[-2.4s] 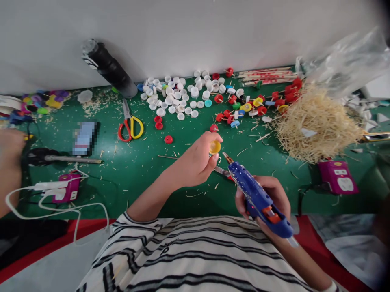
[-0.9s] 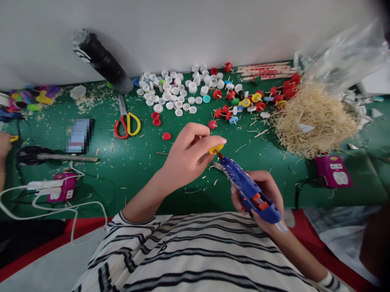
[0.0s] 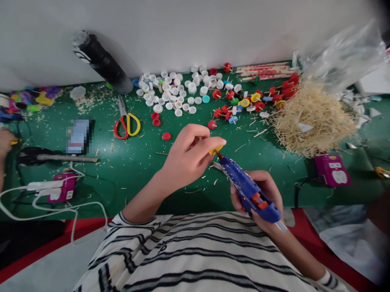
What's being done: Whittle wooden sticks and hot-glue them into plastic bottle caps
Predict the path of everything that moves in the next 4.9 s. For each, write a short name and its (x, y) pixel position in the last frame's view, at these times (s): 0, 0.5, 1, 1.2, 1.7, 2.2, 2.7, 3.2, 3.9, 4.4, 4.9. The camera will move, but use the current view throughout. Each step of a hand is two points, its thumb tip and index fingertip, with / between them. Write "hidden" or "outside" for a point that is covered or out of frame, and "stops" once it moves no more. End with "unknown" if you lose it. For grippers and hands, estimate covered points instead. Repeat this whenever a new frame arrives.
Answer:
blue hot glue gun: (248, 190) (249, 189) (249, 187) (248, 187) (248, 186) (249, 188) (250, 189) (249, 188) (250, 189) (253, 191) (257, 193)
right hand: (252, 207)/(246, 183) (257, 207)/(246, 182) (255, 206)/(246, 181) (253, 205)/(245, 181) (255, 204)/(245, 180) (253, 205)/(245, 182) (254, 206)/(246, 182) (253, 206)/(245, 183) (254, 208)/(246, 184) (258, 210)/(249, 185) (260, 211)/(252, 186)

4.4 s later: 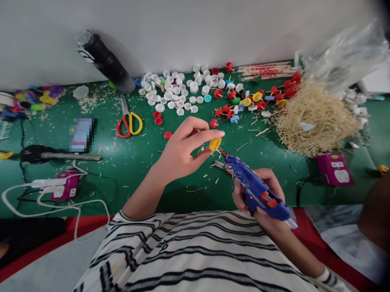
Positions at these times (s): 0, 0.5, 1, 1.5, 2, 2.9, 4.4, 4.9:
yellow bottle cap: (215, 144) (215, 144) (218, 147) (213, 140) (181, 116) (170, 115) (175, 118) (175, 118)
blue hot glue gun: (256, 188) (259, 190) (261, 190) (273, 179) (272, 185) (276, 176) stops
white bottle cap: (160, 107) (160, 107) (160, 107) (160, 107) (160, 107) (160, 107) hidden (167, 103)
left hand: (209, 144)/(226, 135) (209, 145)/(227, 135) (215, 149)/(229, 138) (212, 146)/(224, 131) (181, 123)/(180, 112) (169, 122)/(170, 112) (173, 107)/(170, 106) (166, 110)/(169, 100)
right hand: (260, 206)/(252, 182) (263, 207)/(255, 183) (265, 210)/(257, 184) (273, 194)/(277, 172) (277, 195)/(277, 181) (280, 186)/(281, 174) stops

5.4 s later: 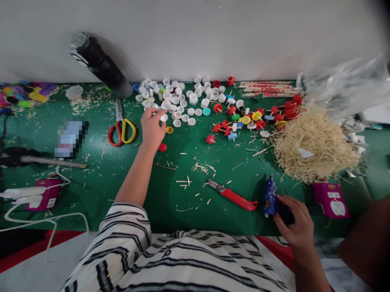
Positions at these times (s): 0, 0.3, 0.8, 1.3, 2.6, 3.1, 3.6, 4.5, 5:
clear and red chopstick wrapper: hidden hidden hidden hidden hidden hidden (256, 85) (274, 48) hidden
left hand: (163, 122)/(166, 111) (166, 124)/(165, 114) (162, 118)/(166, 116) (154, 114)/(161, 115) (148, 118)/(154, 132) (152, 118)/(154, 132) (153, 118)/(155, 132) (155, 118)/(152, 131) (156, 119)/(152, 130)
right hand: (275, 210)/(276, 198) (275, 211)/(276, 198) (276, 209)/(276, 197) (275, 209)/(276, 197) (308, 143)/(306, 137) unknown

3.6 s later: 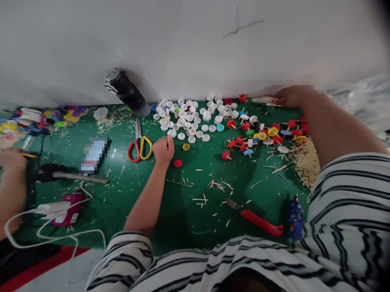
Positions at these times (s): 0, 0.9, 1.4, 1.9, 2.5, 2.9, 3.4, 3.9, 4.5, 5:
wooden chopstick: hidden (285, 68) hidden hidden (254, 171) (243, 175) (242, 174) (143, 200) (162, 198) (173, 195)
wooden chopstick: hidden (285, 70) hidden hidden (256, 171) (245, 176) (244, 175) (144, 203) (161, 200) (173, 198)
clear and red chopstick wrapper: (268, 101) (286, 69) hidden hidden (254, 173) (244, 179) (239, 178) (318, 183) outside outside
left hand: (169, 136)/(171, 149) (172, 136)/(169, 148) (172, 136)/(169, 147) (174, 136)/(170, 148) (173, 137)/(175, 144) (251, 174)/(248, 168) (255, 171)/(252, 178) unknown
right hand: (283, 81)/(296, 91) (289, 67)/(312, 82) unknown

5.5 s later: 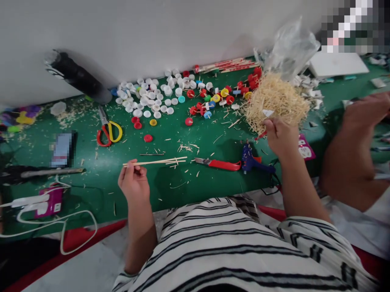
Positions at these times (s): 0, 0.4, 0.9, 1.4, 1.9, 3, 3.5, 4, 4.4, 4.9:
wooden chopstick: (155, 161) (155, 161) (157, 161) (156, 162) (156, 163) (159, 162) (159, 163) (161, 162) stops
wooden chopstick: (155, 163) (155, 163) (156, 163) (155, 163) (157, 164) (160, 163) (160, 164) (161, 163) stops
clear and red chopstick wrapper: (272, 125) (257, 139) (259, 144) (258, 143) (256, 142) (255, 142) (265, 149) (270, 141) (254, 143) (252, 144)
left hand: (134, 161)/(134, 162) (134, 161)/(135, 162) (136, 160)/(137, 161) (135, 162)/(137, 162) (137, 161)/(138, 163) (140, 161)/(140, 163) (140, 161)/(141, 162) (141, 160)/(141, 162) (143, 160)/(143, 162) (144, 160)/(144, 162)

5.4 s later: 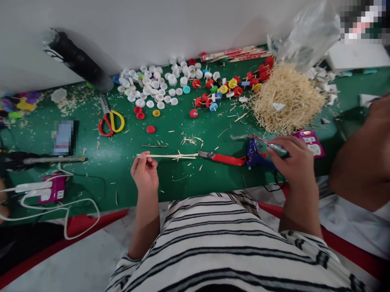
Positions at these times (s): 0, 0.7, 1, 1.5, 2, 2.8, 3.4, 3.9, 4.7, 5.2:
wooden chopstick: (168, 156) (178, 160) (178, 160) (146, 157) (122, 156) (137, 156) stops
wooden chopstick: (166, 157) (180, 162) (181, 162) (192, 158) (190, 159) (183, 148) (177, 145) (184, 131) (188, 135) (184, 135)
red utility knife: (223, 158) (223, 158) (223, 158) (223, 158) (223, 158) (221, 158) (222, 154) (216, 162) (204, 147) (203, 147)
left hand: (147, 153)/(147, 154) (157, 157)/(159, 159) (162, 159)/(165, 159) (126, 159)/(127, 162) (127, 167)/(124, 164) (170, 157)/(173, 154) (184, 146)/(183, 146) (167, 93)/(181, 129) (189, 91)/(199, 127) (178, 88)/(195, 124)
right hand: (268, 148)/(267, 145) (212, 168)/(207, 162) (201, 171)/(196, 163) (211, 160)/(206, 160) (204, 164)/(199, 164) (220, 166)/(216, 153) (225, 156)/(217, 152) (210, 164)/(211, 161) (196, 147)/(204, 148) (195, 146)/(204, 147)

